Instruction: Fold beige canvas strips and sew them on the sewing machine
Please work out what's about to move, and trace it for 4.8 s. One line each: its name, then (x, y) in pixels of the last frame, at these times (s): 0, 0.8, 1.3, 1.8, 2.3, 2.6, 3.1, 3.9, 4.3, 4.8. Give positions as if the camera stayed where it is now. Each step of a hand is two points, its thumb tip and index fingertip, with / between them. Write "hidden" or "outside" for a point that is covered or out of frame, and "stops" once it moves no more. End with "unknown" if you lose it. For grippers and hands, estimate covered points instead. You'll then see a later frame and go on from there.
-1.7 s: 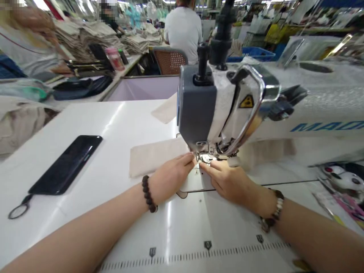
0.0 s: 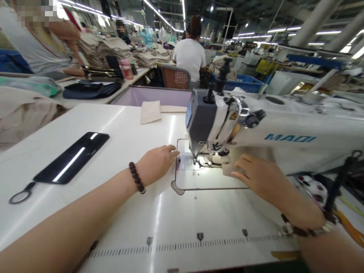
beige canvas piece: hidden (253, 155) (246, 246) (202, 207) (194, 209) (193, 207) (193, 207) (191, 204) stops
left hand: (173, 157)/(179, 156) (185, 188)/(194, 187) (216, 248)/(222, 255) (163, 206)/(165, 212) (153, 209)/(162, 187) (155, 207)/(162, 196) (155, 202)/(162, 198) (159, 201)/(162, 194) stops
right hand: (232, 171)/(237, 173) (255, 158)/(256, 164) outside (235, 218)/(240, 182) (225, 211)/(218, 198) (224, 207)/(218, 199) (223, 207)/(218, 196) (222, 204)/(217, 196) (224, 201)/(217, 196) (225, 200)/(217, 197)

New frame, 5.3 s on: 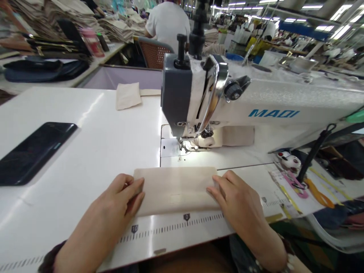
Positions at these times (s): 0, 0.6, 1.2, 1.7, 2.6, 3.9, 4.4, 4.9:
beige canvas piece: (176, 190) (177, 188) (176, 191) (167, 148) (166, 139) (164, 134) (161, 128) (140, 162)
left hand: (143, 190)/(144, 184) (180, 201)/(173, 173) (160, 214)/(166, 197) (175, 164)/(174, 162) (177, 156)/(179, 149) (175, 156)/(178, 161) (176, 155)/(178, 151) (182, 180)/(178, 170)
right hand: (212, 183)/(214, 177) (179, 199)/(180, 179) (183, 198)/(182, 179) (190, 167)/(184, 167) (196, 162)/(182, 155) (193, 161)/(182, 156) (194, 161)/(183, 155) (193, 164)/(185, 164)

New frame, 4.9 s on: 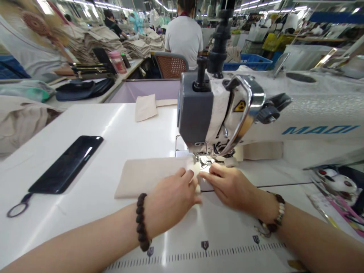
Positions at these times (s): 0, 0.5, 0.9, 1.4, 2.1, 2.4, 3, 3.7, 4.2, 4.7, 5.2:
beige canvas piece: (156, 176) (159, 178) (159, 163) (159, 152) (151, 146) (174, 182) (181, 153) (181, 149) (178, 144) (177, 139) (173, 139)
left hand: (200, 198)/(194, 186) (192, 195)/(195, 195) (190, 178)/(195, 177) (190, 166)/(195, 161) (136, 134)/(147, 120) (169, 181)/(174, 174) (192, 173)/(193, 164) (192, 168)/(194, 162) (191, 173)/(194, 172) (193, 167)/(194, 165) (193, 170)/(193, 166)
right hand: (211, 181)/(202, 179) (210, 189)/(206, 192) (210, 177)/(199, 171) (211, 176)/(199, 169) (213, 177)/(200, 169) (212, 176)/(200, 172) (208, 182)/(201, 181) (208, 180)/(200, 176) (207, 181)/(201, 180) (209, 181)/(200, 180) (210, 180)/(201, 179)

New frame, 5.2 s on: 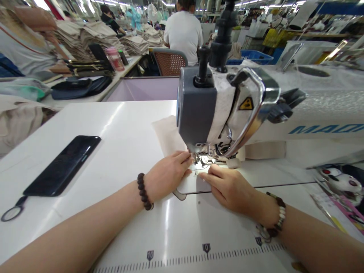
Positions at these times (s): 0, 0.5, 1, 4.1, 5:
beige canvas piece: (172, 139) (158, 185) (159, 169) hidden hidden
left hand: (193, 171)/(194, 166) (198, 201)/(204, 201) unknown
right hand: (211, 181)/(201, 180) (214, 197)/(208, 198) (210, 182)/(201, 178) (267, 188)/(263, 176) (252, 154)/(248, 158)

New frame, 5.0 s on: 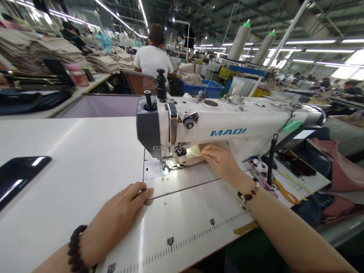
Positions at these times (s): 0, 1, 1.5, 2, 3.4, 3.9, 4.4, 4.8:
beige canvas piece: (198, 152) (194, 221) (179, 220) (163, 218) (153, 219) (154, 220) (151, 218) (150, 218)
left hand: (142, 199)/(153, 193) (168, 265)/(182, 248) unknown

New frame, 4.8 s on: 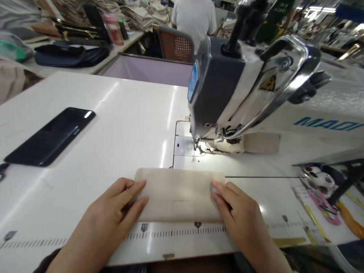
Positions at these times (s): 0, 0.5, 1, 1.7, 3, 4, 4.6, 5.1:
beige canvas piece: (180, 195) (178, 195) (179, 194) (185, 189) (184, 143) (183, 137) (179, 129) (178, 125)
left hand: (145, 197)/(148, 183) (144, 199)/(146, 182) (145, 197)/(148, 181) (189, 206)/(184, 175) (189, 160)/(190, 154) (189, 154)/(192, 150) (192, 157)/(192, 161) (191, 154)/(193, 150)
right hand: (218, 193)/(210, 184) (219, 190)/(211, 181) (216, 191)/(218, 180) (189, 208)/(187, 185) (202, 172)/(198, 165) (201, 169)/(198, 160) (200, 166)/(197, 155) (200, 166)/(197, 155)

